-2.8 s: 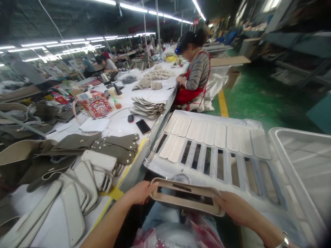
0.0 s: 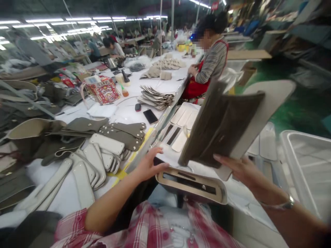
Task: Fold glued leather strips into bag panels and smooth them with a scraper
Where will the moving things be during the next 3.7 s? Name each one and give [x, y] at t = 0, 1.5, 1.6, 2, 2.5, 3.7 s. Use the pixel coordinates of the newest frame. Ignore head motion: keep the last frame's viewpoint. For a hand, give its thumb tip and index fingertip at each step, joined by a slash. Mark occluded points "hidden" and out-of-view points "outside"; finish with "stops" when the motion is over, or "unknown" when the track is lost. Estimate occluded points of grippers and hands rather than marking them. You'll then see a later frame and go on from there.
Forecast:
olive bag body with beige lining: [191, 186] [166, 192] [171, 192] [182, 191] [182, 194] [188, 185]
long cream leather strip: [261, 114] hidden [183, 171] [187, 176] [195, 183] [190, 184]
left hand: [165, 163]/[162, 154] [146, 169]/[148, 161] [153, 171]/[153, 162] [160, 175]/[163, 160] [158, 171]/[160, 165] [186, 187]/[200, 186]

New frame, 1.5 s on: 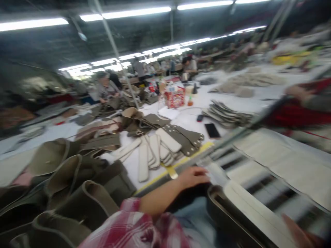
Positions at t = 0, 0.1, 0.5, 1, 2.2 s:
olive bag body with beige lining: [228, 220] [236, 225] [252, 237] [249, 241] [264, 238]
long cream leather strip: hidden [254, 215] [265, 226] [277, 246] [266, 241]
left hand: [209, 181]/[209, 175] [214, 187]/[213, 179] [217, 197]/[225, 184] [216, 191]/[219, 188] [258, 238]/outside

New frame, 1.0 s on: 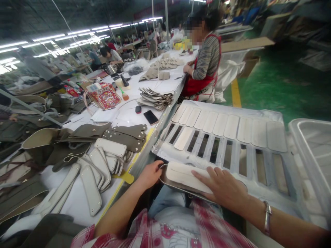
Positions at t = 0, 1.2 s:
olive bag body with beige lining: [186, 191] [191, 182]
left hand: [161, 169]/[164, 164] [190, 184]/[204, 182]
right hand: [203, 192]/[192, 172] [233, 190]/[227, 177]

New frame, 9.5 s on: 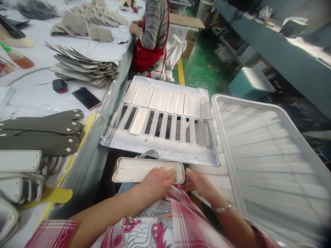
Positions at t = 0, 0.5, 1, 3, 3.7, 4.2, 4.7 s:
olive bag body with beige lining: [148, 172] [148, 172] [147, 172] [148, 202] [160, 185] [161, 185] [157, 180]
long cream leather strip: [149, 170] [149, 170] [148, 170] [148, 191] [159, 183] [162, 183] [158, 180]
left hand: [168, 183]/[175, 177] [168, 185]/[174, 177] [172, 193]/[177, 178] outside [163, 166]/[175, 166] [165, 169]/[174, 167] unknown
right hand: [185, 168]/[181, 178] [184, 172]/[184, 177] [179, 171]/[183, 178] [194, 110]/[187, 117] [181, 166]/[181, 171] [180, 168]/[182, 173] [175, 168]/[173, 169]

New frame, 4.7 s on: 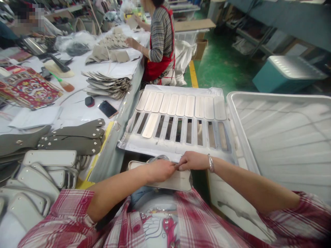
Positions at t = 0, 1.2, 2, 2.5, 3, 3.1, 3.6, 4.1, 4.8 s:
olive bag body with beige lining: [159, 178] [148, 180] [153, 174] [156, 172] [157, 176] [157, 175] [159, 173] [155, 172] [151, 173]
long cream leather strip: [160, 178] [148, 174] [154, 170] [156, 175] [157, 180] [157, 179] [159, 177] [155, 175] [151, 175]
right hand: [180, 170]/[180, 170] [150, 163]/[147, 165] [141, 160]/[139, 163] [180, 177]/[176, 168] [186, 189]/[185, 190] [185, 190]/[185, 190] [184, 187]/[184, 189] [182, 183]/[192, 191] [169, 181]/[165, 191]

